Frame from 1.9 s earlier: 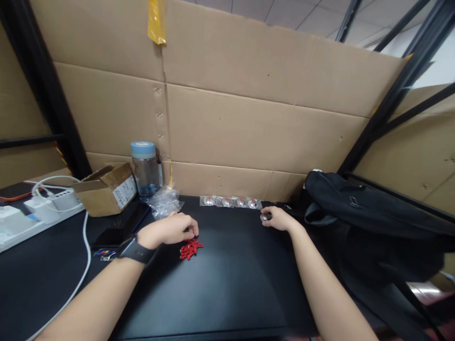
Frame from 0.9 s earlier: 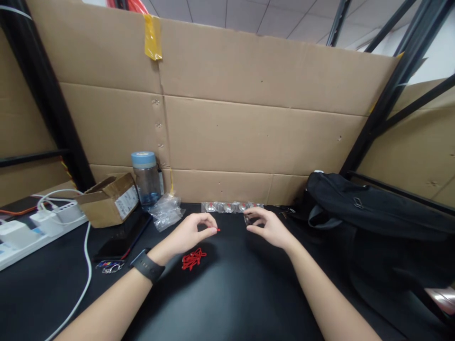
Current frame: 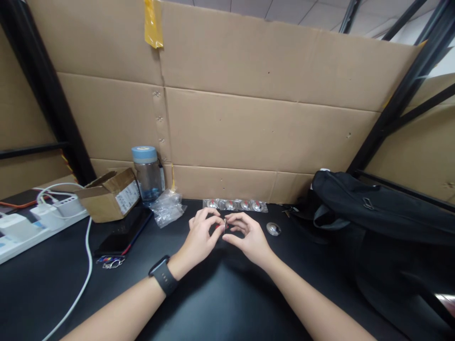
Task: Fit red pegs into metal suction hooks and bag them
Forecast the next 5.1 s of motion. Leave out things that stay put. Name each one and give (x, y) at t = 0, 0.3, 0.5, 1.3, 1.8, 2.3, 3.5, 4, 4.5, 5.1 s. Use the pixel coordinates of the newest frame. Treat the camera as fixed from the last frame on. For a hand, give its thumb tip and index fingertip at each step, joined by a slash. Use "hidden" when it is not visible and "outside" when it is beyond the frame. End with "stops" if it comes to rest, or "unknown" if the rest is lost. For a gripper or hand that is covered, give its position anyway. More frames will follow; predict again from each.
round metal disc: (225, 226) (227, 228) (227, 226) (241, 243) (244, 246) (242, 250) stops
round metal disc: (274, 228) (274, 228) (274, 228) hidden hidden (272, 228) (266, 221) (243, 223) (229, 226) (226, 229)
small clear plastic bag: hidden hidden hidden (168, 203) (209, 206) (220, 219) (214, 214) stops
red plastic peg: (222, 226) (224, 229) (226, 227) hidden hidden (241, 244) (241, 244) (241, 244) hidden hidden
red plastic peg: hidden hidden hidden hidden hidden hidden hidden (216, 245) (223, 225) (222, 229)
left hand: (222, 226)/(223, 228) (222, 228)/(224, 229) (223, 227)/(224, 228) (165, 217)/(165, 221) (207, 218)/(207, 222) (214, 235)/(224, 232) (205, 252)/(200, 253) (223, 240)/(216, 242) (224, 228)/(224, 226) (221, 229)/(224, 231)
right hand: (224, 239)/(229, 223) (225, 239)/(231, 227) (227, 233)/(228, 233) (247, 238)/(250, 243) (248, 241)/(252, 244) (273, 235)/(266, 222) (268, 229)/(262, 221) (245, 233)/(242, 219) (229, 239)/(229, 218) (225, 242)/(228, 222)

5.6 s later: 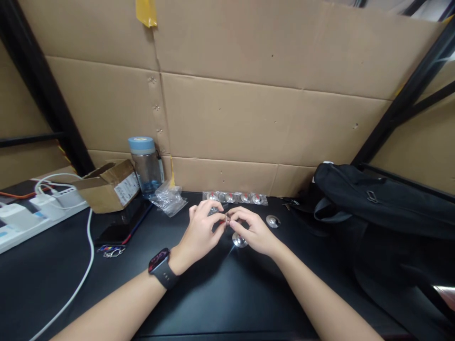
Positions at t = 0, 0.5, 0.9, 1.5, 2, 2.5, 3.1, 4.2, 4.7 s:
round metal disc: (240, 241) (240, 241) (238, 240) (229, 223) (228, 219) (231, 216) (247, 225) hidden (225, 223)
round metal disc: (227, 219) (225, 229) (223, 237) (227, 222) (226, 219) (230, 216) (247, 225) hidden (226, 223)
small clear plastic bag: (213, 205) (213, 205) (213, 205) (213, 205) (213, 205) (215, 210) (227, 219) (229, 229) (225, 225)
red plastic peg: hidden hidden (238, 234) (233, 223) (231, 218) (237, 217) (251, 221) hidden hidden
red plastic peg: (227, 219) (224, 226) (223, 232) (224, 223) (222, 218) (224, 217) hidden hidden hidden
left hand: (223, 221)/(226, 223) (228, 230)/(229, 230) (223, 230)/(221, 236) (223, 220)/(224, 222) (224, 218)/(225, 219) (219, 214)/(221, 209) (225, 245)/(235, 237) (221, 252)/(237, 249) (221, 228)/(222, 222)
right hand: (232, 223)/(230, 229) (232, 226)/(234, 233) (243, 239)/(238, 238) (234, 225)/(234, 225) (232, 218)/(233, 215) (230, 223)/(230, 210) (248, 234)/(245, 225) (233, 226)/(234, 219) (233, 231)/(233, 230)

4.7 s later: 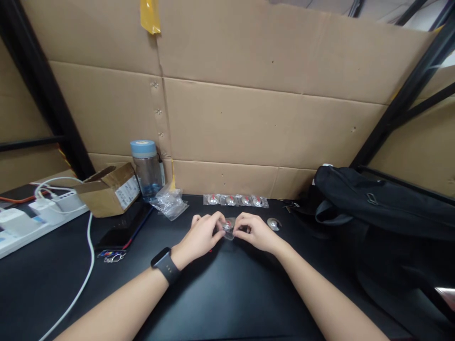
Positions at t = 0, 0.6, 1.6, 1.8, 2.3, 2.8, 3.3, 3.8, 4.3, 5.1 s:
round metal disc: (227, 226) (231, 228) (222, 224) (219, 219) (219, 208) (219, 208) (219, 208) (219, 208) hidden hidden
round metal disc: (227, 226) (230, 228) (222, 224) (219, 219) (218, 207) (218, 207) (218, 207) hidden hidden hidden
round metal disc: (274, 224) (274, 224) (274, 224) (273, 223) (271, 221) (272, 221) (268, 214) (256, 219) (245, 214) (234, 217)
small clear plastic bag: (227, 228) (231, 228) (223, 225) (220, 219) (220, 207) stops
small clear plastic bag: hidden hidden hidden hidden hidden (174, 196) (204, 197) (223, 215) stops
left hand: (223, 231)/(224, 225) (229, 231)/(233, 221) (217, 220)/(221, 215) (215, 215)/(217, 212) (195, 200)/(194, 196) (180, 212)/(176, 213) (200, 205)/(200, 207) (210, 233)/(210, 234) (225, 223)/(224, 224) (232, 216)/(234, 218)
right hand: (236, 234)/(235, 233) (237, 224)/(234, 221) (240, 222)/(235, 218) (259, 212)/(255, 212) (270, 229)/(264, 216) (274, 228)/(268, 216) (268, 221)/(265, 214) (258, 227)/(255, 218) (246, 225)/(244, 210) (235, 230)/(237, 212)

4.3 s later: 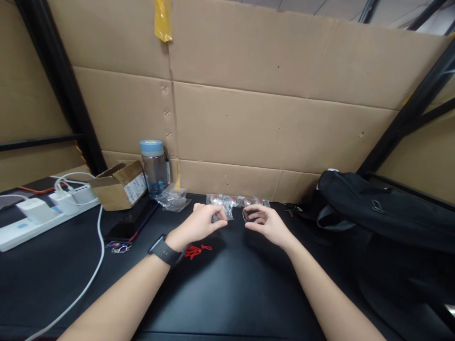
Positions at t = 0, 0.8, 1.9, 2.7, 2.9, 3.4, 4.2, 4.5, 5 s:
round metal disc: (245, 215) (235, 217) (236, 218) (237, 230) (245, 239) (243, 246) stops
round metal disc: hidden (277, 227) (277, 227) (277, 227) (276, 226) (274, 226) (246, 211) (237, 214) (236, 217)
red plastic peg: hidden (233, 218) (235, 218) (234, 232) (245, 236) (244, 244) stops
red plastic peg: hidden hidden hidden hidden (206, 248) (211, 249) (237, 217) stops
left hand: (226, 223)/(225, 224) (232, 216)/(234, 219) (233, 216)/(233, 219) (228, 213)/(231, 214) (215, 232)/(214, 234) (207, 250)/(208, 248) (235, 217)/(234, 219) stops
right hand: (247, 226)/(245, 212) (235, 230)/(238, 212) (242, 217)/(235, 223) (242, 231)/(244, 233) (248, 234)/(249, 237) (273, 236)/(266, 221) (249, 221)/(248, 206) (237, 225)/(240, 208) (236, 227)/(239, 210)

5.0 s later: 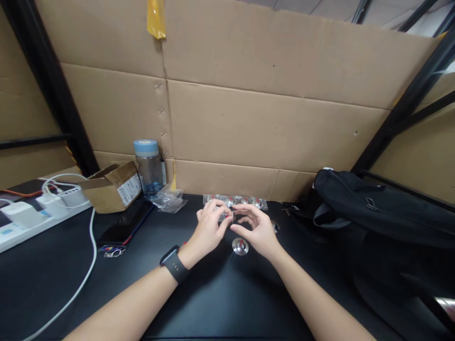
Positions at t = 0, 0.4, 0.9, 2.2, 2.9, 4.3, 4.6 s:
round metal disc: (240, 246) (240, 246) (240, 246) (240, 246) (240, 246) (242, 211) (248, 225)
round metal disc: (233, 217) (233, 215) (231, 216) (233, 245) (230, 245) (241, 211) (248, 225)
small clear plastic bag: (220, 214) (220, 214) (220, 214) (220, 214) (220, 214) (222, 219) (235, 223)
red plastic peg: (242, 244) (242, 244) (242, 244) hidden (242, 240) (247, 214) (252, 222)
red plastic peg: (230, 217) (231, 216) (230, 218) (231, 239) (231, 239) (238, 214) hidden
left hand: (229, 218)/(232, 217) (228, 217)/(231, 217) (229, 218)/(232, 219) (228, 240)/(230, 237) (230, 237)/(228, 242) (215, 231)/(221, 226) (228, 244)/(237, 242)
right hand: (233, 228)/(236, 210) (232, 228)/(235, 210) (233, 225)/(235, 213) (238, 234)/(238, 237) (246, 243)/(243, 246) (241, 217)/(243, 206) (249, 231)/(248, 224)

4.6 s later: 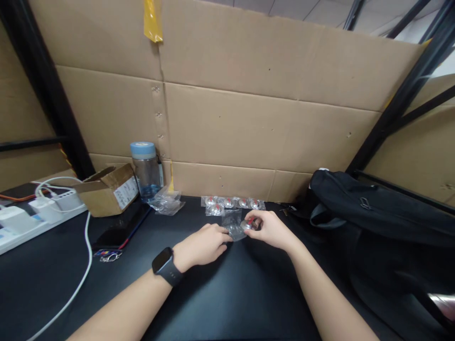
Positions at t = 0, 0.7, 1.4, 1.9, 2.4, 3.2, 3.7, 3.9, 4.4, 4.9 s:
round metal disc: (246, 226) (241, 233) hidden hidden (232, 226) (231, 226) (243, 213) (238, 208) (240, 207) hidden
round metal disc: (246, 226) (241, 233) hidden hidden (232, 226) (231, 226) (243, 213) (239, 208) (240, 207) hidden
round metal disc: (271, 227) (271, 227) (271, 227) (271, 227) (271, 227) (271, 227) (271, 226) (270, 226) (270, 226) (233, 217)
small clear plastic bag: (233, 224) (228, 225) (234, 233) (233, 236) (232, 226) (231, 226) (243, 213) (239, 208) (240, 207) hidden
red plastic peg: hidden hidden hidden hidden hidden hidden (188, 244) (188, 244) (199, 233) (226, 221)
left hand: (227, 246)/(236, 243) (232, 253)/(244, 247) (227, 248)/(241, 252) (227, 248)/(227, 234) (226, 229)/(222, 229) (226, 234)/(225, 234) (202, 226)/(202, 230) (185, 240)/(189, 232) (195, 232)/(195, 236) (226, 224)/(226, 219)
right hand: (248, 232)/(246, 225) (241, 240)/(241, 232) (232, 228)/(239, 222) (243, 241)/(239, 231) (239, 229)/(241, 230) (237, 225)/(231, 225) (246, 214)/(242, 207) (243, 208)/(241, 199) (272, 233)/(268, 223) (237, 229)/(235, 209)

